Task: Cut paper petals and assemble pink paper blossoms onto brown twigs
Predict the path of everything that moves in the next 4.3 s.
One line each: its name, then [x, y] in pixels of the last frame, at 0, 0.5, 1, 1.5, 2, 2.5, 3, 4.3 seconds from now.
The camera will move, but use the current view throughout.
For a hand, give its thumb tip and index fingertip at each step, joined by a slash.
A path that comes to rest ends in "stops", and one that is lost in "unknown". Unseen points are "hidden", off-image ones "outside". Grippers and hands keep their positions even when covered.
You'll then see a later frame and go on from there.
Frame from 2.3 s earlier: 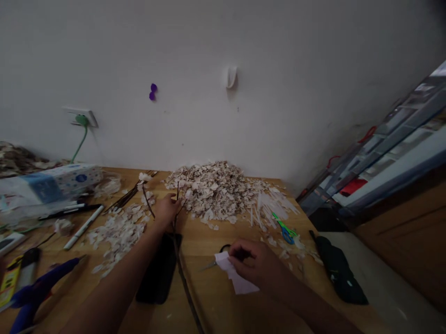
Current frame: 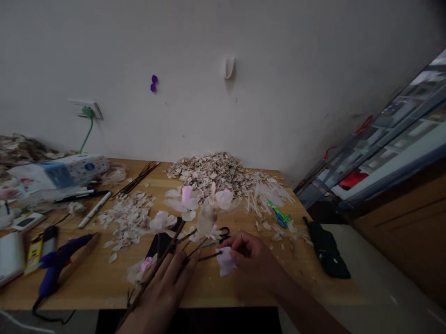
brown branch with paper blossoms: [159, 263] [159, 265] [161, 269] [163, 268] [165, 272] [164, 273] [161, 271] [169, 274]
pink paper piece: [226, 261] [225, 261] [224, 263] [224, 264] [226, 268] [226, 267] [224, 268] [228, 271]
right hand: [227, 253]/[235, 254] [227, 256]/[236, 255] [228, 250]/[224, 252] [224, 254]/[220, 253] [223, 256]/[220, 256] [229, 255]/[224, 251] [228, 270]/[231, 260] [229, 272]/[220, 263]

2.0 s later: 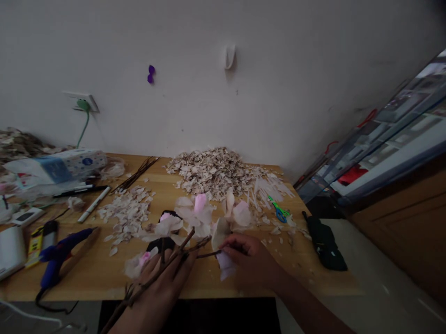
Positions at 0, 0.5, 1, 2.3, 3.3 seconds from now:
right hand: [222, 250]/[218, 250] [227, 249]/[223, 245] [227, 263]/[230, 254] [228, 265]/[219, 257] [228, 271]/[228, 269]

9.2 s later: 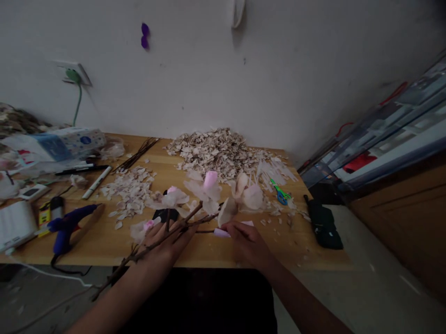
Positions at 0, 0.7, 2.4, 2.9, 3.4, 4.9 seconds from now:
brown branch with paper blossoms: [166, 237] [163, 235] [178, 247] [180, 255] [180, 251] [151, 246]
pink paper piece: [222, 233] [221, 243] [226, 240] [223, 245] [222, 240] [217, 236]
left hand: [169, 242]/[197, 226] [172, 239]/[198, 227] [178, 244]/[202, 235] [184, 244]/[204, 237] [179, 245]/[204, 233] [187, 249]/[201, 239]
right hand: [227, 227]/[217, 230] [221, 246]/[220, 226] [221, 240]/[219, 233] [224, 245]/[222, 228] [224, 247]/[218, 243] [212, 238]/[211, 236]

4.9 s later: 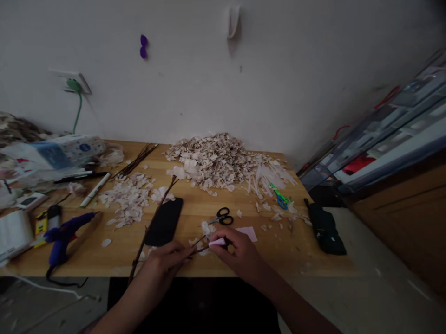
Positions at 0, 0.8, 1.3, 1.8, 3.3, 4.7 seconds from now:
brown branch with paper blossoms: [150, 255] [141, 266] [141, 267] [135, 267] [103, 252] [97, 250]
pink paper piece: [217, 243] [209, 243] [207, 247] [209, 242] [119, 202] [111, 205]
left hand: [186, 257]/[201, 247] [183, 264]/[196, 254] [183, 266]/[196, 253] [173, 263]/[189, 250] [130, 238]/[129, 224] [121, 237]/[121, 225]
right hand: [211, 246]/[211, 244] [204, 252]/[201, 248] [202, 252]/[196, 251] [203, 248]/[196, 248] [165, 254]/[166, 239] [217, 253]/[215, 256]

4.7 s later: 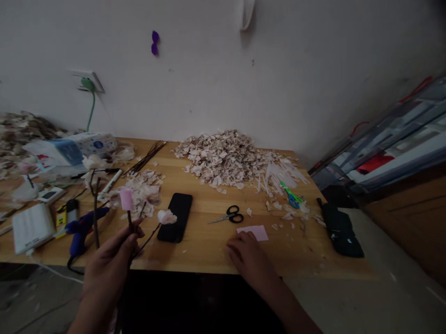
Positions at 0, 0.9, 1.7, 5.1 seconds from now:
brown branch with paper blossoms: [115, 243] [125, 255] [136, 254] [90, 248]
pink paper piece: [126, 199] [178, 208] [195, 213] [143, 195]
left hand: [137, 231]/[136, 220] [167, 243]/[172, 230] [175, 248]/[183, 232] [136, 226]/[137, 212]
right hand: [228, 249]/[226, 253] [187, 225]/[187, 214] [191, 217]/[189, 223] unknown

